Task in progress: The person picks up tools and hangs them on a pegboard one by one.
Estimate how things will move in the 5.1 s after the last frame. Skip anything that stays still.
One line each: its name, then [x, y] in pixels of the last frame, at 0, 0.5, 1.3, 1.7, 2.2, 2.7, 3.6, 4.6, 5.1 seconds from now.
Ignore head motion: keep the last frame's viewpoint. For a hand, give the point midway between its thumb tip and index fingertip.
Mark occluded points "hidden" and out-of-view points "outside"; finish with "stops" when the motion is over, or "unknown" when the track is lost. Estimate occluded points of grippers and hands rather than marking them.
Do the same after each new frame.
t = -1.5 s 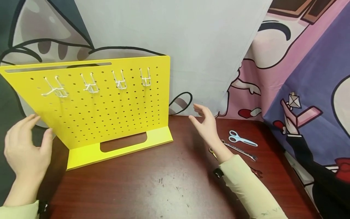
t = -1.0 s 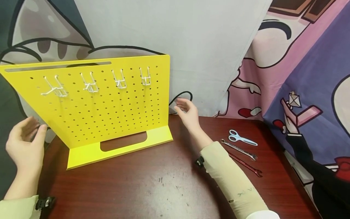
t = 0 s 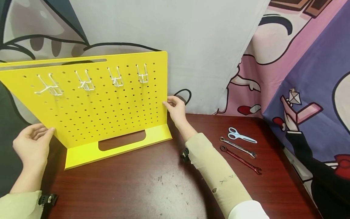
yellow pegboard: [101, 102] [109, 102] [145, 102] [159, 102] [170, 102] stops
left hand: [46, 128] [55, 125] [93, 112] [107, 109] [118, 107] [118, 108] [104, 88] [123, 54] [125, 57]
right hand: [163, 100] [170, 101] [196, 104] [208, 106] [218, 109] stops

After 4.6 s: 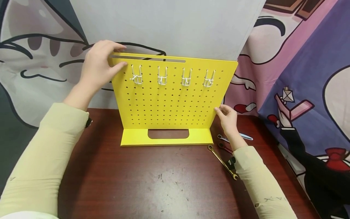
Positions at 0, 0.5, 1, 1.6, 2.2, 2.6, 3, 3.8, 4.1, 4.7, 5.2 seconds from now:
light blue scissors: [243, 136] [243, 136] [243, 136] [243, 136] [243, 136] [243, 136] [237, 131] [237, 130] [237, 130] [236, 129] [236, 122]
right hand: [216, 107] [216, 107] [216, 107] [225, 111] [238, 118] [241, 126] [239, 132] [239, 135] [240, 134] [240, 134] [238, 126]

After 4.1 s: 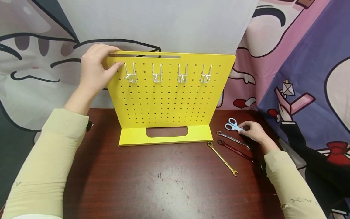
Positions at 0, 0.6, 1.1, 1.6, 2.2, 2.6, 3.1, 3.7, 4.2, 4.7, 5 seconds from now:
light blue scissors: [236, 127] [236, 126] [235, 119] [230, 113] [221, 102] [219, 91] [214, 88] [208, 89] [205, 87] stops
right hand: [240, 131] [240, 130] [238, 122] [230, 115] [221, 106] [218, 96] [213, 93] [205, 93] [202, 93] [206, 96] [213, 104]

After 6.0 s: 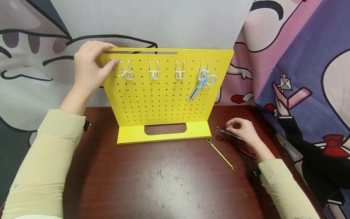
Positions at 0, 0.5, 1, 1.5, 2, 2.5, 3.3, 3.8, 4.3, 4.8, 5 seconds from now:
silver wrench: [232, 134] [231, 134] [231, 134] [232, 134] [232, 134] [225, 129] [205, 118] [195, 109] [188, 97] [185, 95] [183, 95]
right hand: [227, 127] [229, 131] [228, 134] [228, 135] [228, 133] [223, 127] [203, 116] [191, 104] [187, 92] [183, 88] [181, 88]

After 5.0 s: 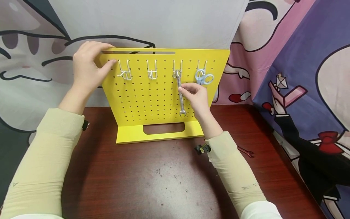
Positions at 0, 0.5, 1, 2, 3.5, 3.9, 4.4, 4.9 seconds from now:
silver wrench: [180, 94] [178, 91] [177, 90] stops
red wrench: [242, 150] [242, 150] [242, 150] [242, 150] [231, 144] stops
right hand: [179, 87] [177, 86] [179, 87] [209, 108] [228, 140] [227, 142] stops

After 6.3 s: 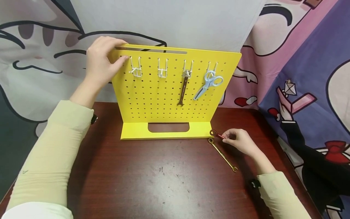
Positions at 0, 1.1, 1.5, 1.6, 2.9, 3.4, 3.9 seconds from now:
red wrench: [229, 141] [185, 125] [173, 116] [172, 115] [164, 94] [163, 91] [162, 89]
right hand: [223, 140] [181, 123] [169, 114] [168, 112] [162, 87] stops

